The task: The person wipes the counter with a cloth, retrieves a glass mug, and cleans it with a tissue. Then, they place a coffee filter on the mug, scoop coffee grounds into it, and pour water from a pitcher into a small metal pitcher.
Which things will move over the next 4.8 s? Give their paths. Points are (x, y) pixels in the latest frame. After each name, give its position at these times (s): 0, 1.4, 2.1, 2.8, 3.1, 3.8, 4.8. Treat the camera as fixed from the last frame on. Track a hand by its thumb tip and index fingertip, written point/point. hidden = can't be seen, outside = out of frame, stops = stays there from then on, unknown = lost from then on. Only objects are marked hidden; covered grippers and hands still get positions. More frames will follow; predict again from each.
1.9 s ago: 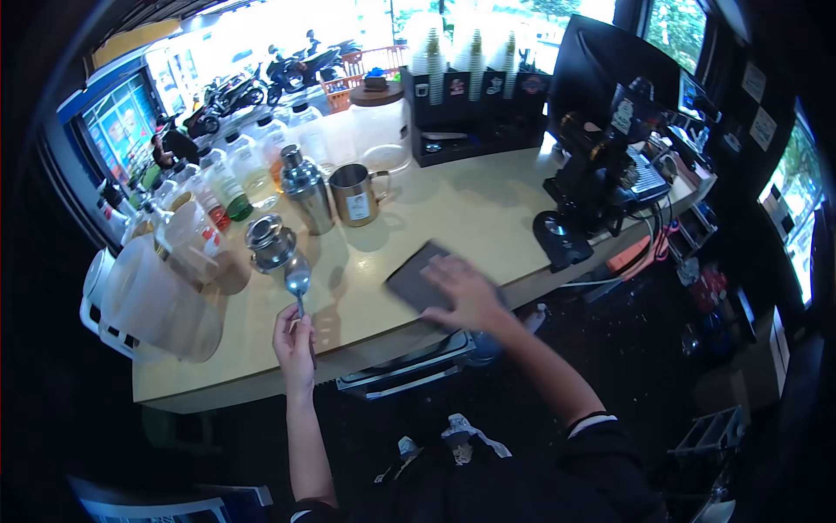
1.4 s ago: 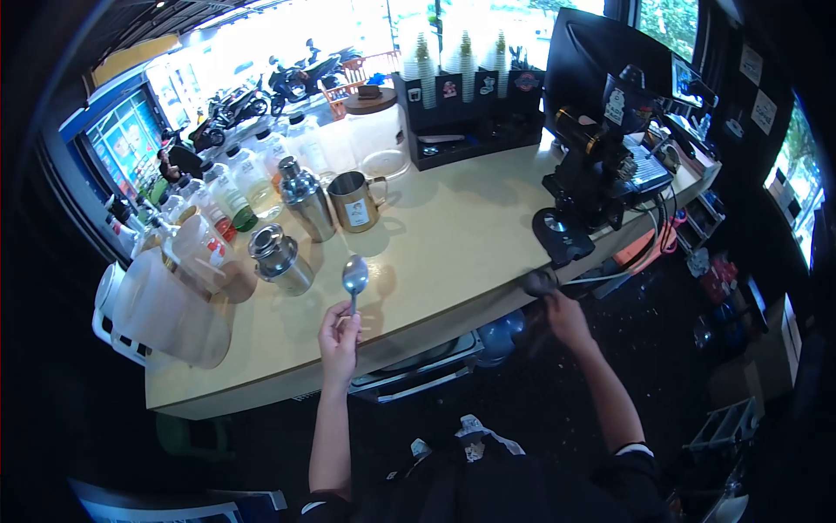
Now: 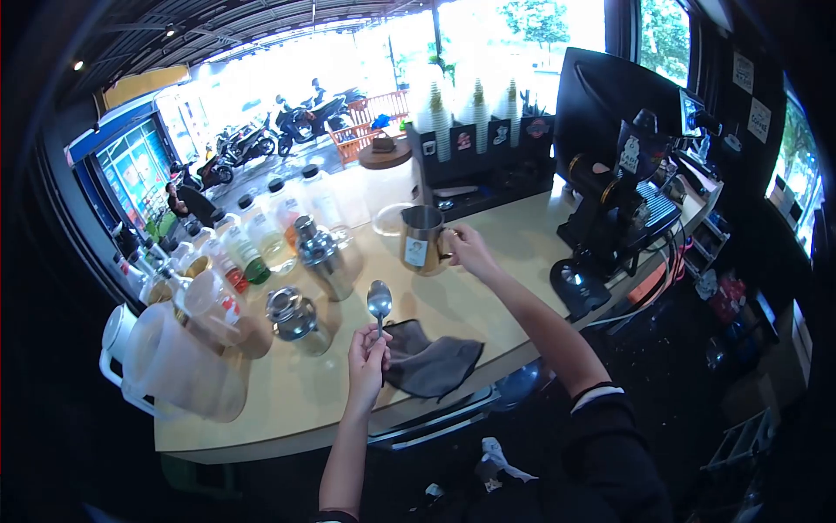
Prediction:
dark grey cloth: (431, 360) (431, 360) (431, 360) (431, 360) (431, 360) (431, 360) (402, 360)
metal spoon: (380, 310) (377, 298) (367, 313) (435, 278) (434, 278) (407, 268) (523, 241)
small metal pitcher with label: (422, 239) (557, 197) stops
steel cocktail shaker: (324, 259) (324, 259) (373, 215) (531, 188) (542, 186) stops
left hand: (381, 335)/(378, 323) (379, 314)/(376, 302) (370, 333)/(367, 322) (440, 292)/(439, 282) (442, 292)/(439, 281) (432, 282)/(423, 273) (344, 339)/(318, 332)
right hand: (446, 228)/(447, 235) (417, 247)/(430, 202) (366, 242)/(382, 199) (519, 196)/(544, 181) (530, 194)/(557, 178) (440, 292)/(426, 282) (405, 372)/(388, 351)

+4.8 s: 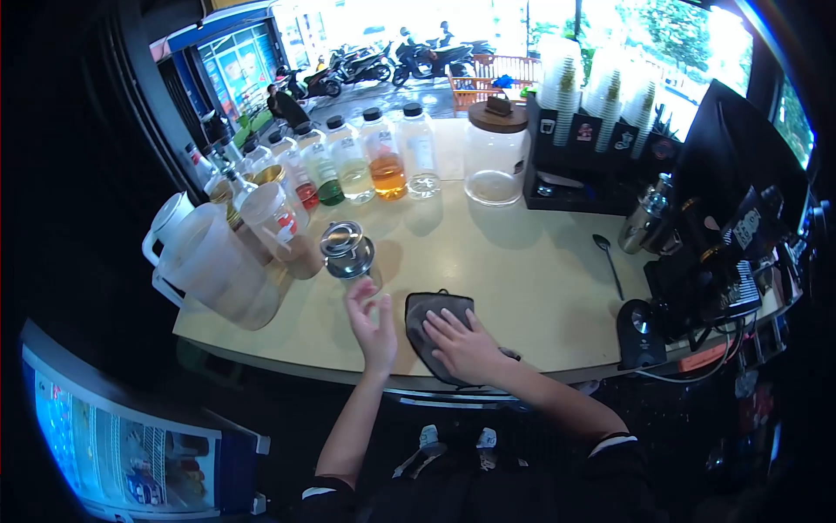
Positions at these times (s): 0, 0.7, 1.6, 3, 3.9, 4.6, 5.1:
dark grey cloth: (440, 333) (465, 247) (495, 281) (597, 346) (614, 457) (662, 489) outside
metal coffee filter on steel cup: (349, 254) (305, 246) (340, 240) (348, 248) stops
left hand: (388, 294)/(366, 277) (336, 262)/(298, 236) (364, 259)/(318, 229) (510, 391)/(500, 360) (647, 445)/(649, 438) (653, 511)/(683, 481) (672, 489)/(676, 483)
right hand: (437, 348)/(429, 320) (448, 246)/(447, 225) (473, 282)/(472, 258) (594, 368)/(605, 347) (648, 470)/(654, 446) (698, 504)/(698, 496) unknown

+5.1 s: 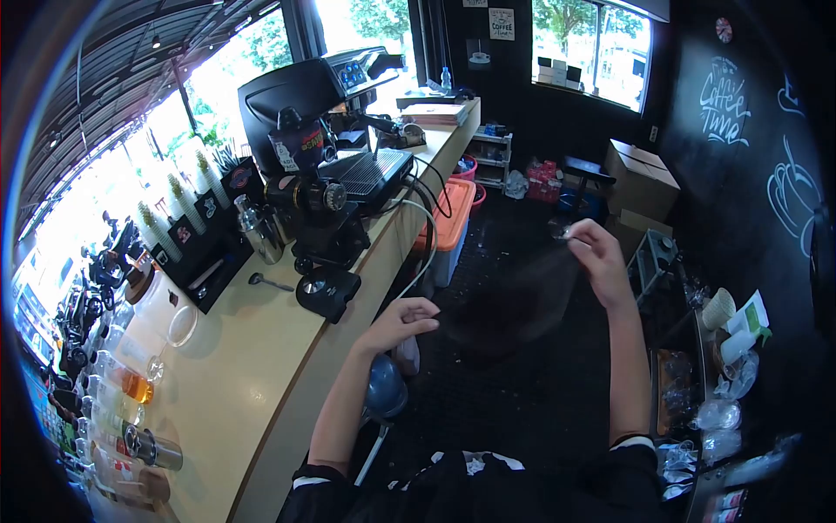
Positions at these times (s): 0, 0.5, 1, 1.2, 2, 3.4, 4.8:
dark grey cloth: (509, 301) (478, 310) (465, 333) (465, 337) (305, 318) (285, 329) (268, 329)
left hand: (433, 320)/(436, 312) (452, 284)/(453, 278) (465, 300)/(462, 268) (452, 314)/(456, 270) (223, 296)/(217, 257) (284, 350)/(265, 332) (422, 417)/(419, 418)
right hand: (569, 237)/(567, 234) (521, 278)/(523, 274) (476, 315)/(467, 299) (476, 310)/(469, 283) (292, 260)/(294, 253) (285, 338)/(278, 322) (520, 456)/(516, 461)

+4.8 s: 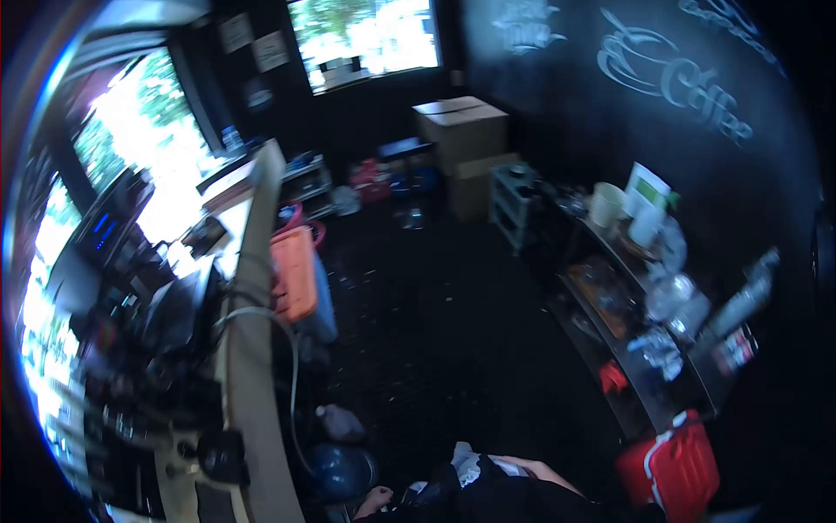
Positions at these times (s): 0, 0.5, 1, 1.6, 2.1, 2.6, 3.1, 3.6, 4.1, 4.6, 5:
clear glass mug: hidden hidden hidden hidden hidden hidden hidden (599, 285) (604, 244) (626, 199) (622, 203)
left hand: (393, 487)/(392, 489) (406, 416)/(400, 420) (403, 362)/(395, 369) (473, 322)/(461, 326) (513, 306)/(508, 308) (587, 279)/(591, 274) (579, 278)/(581, 275) (571, 282)/(573, 281) (581, 246)/(581, 241) (617, 220)/(633, 208) (611, 225)/(633, 215)
right hand: (503, 467)/(503, 470) (499, 455)/(491, 457) (483, 399)/(469, 401) (526, 355)/(515, 366) (558, 325)/(554, 333) (599, 295)/(604, 301) (594, 309)/(600, 311) (599, 290)/(597, 295) (604, 256)/(602, 261) (627, 215)/(628, 220) (622, 221)/(622, 223)

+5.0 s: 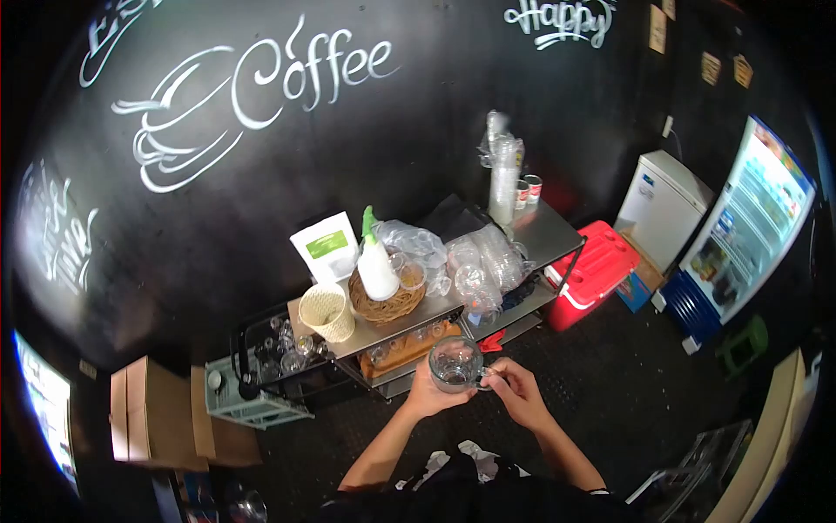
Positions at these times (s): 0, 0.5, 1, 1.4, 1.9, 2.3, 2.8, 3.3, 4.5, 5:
clear glass mug: (456, 365) (622, 425) (719, 520) hidden hidden hidden hidden hidden hidden hidden
left hand: (473, 389)/(459, 341) (600, 448)/(625, 396) outside/(717, 516) unknown
right hand: (489, 376)/(486, 375) (645, 442)/(630, 449) unknown

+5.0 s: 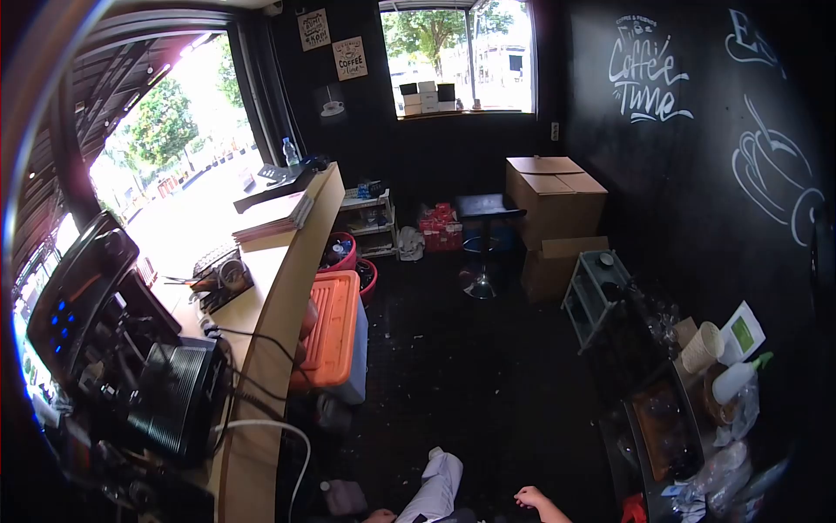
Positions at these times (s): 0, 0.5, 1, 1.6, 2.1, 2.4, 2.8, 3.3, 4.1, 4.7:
white tissue box with wooden lid: (426, 88) (426, 88) (426, 88) (426, 88) (426, 88) (426, 88) (427, 84) (426, 81) (418, 115) (402, 158)
left hand: (400, 511)/(396, 512) (390, 401)/(386, 404) (397, 327)/(395, 332) (387, 181)/(386, 180) (409, 113)/(407, 109) (418, 90)/(415, 84) (423, 88)/(419, 80) (422, 84)/(418, 79) (409, 115)/(411, 116) (398, 153)/(391, 158)
right hand: (513, 494)/(513, 495) (504, 414)/(508, 420) (493, 324)/(497, 329) (432, 174)/(432, 176) (421, 115)/(422, 115) (424, 91)/(425, 88) (427, 87)/(429, 78) (427, 84)/(427, 76) (421, 114)/(425, 106) (416, 144)/(407, 149)

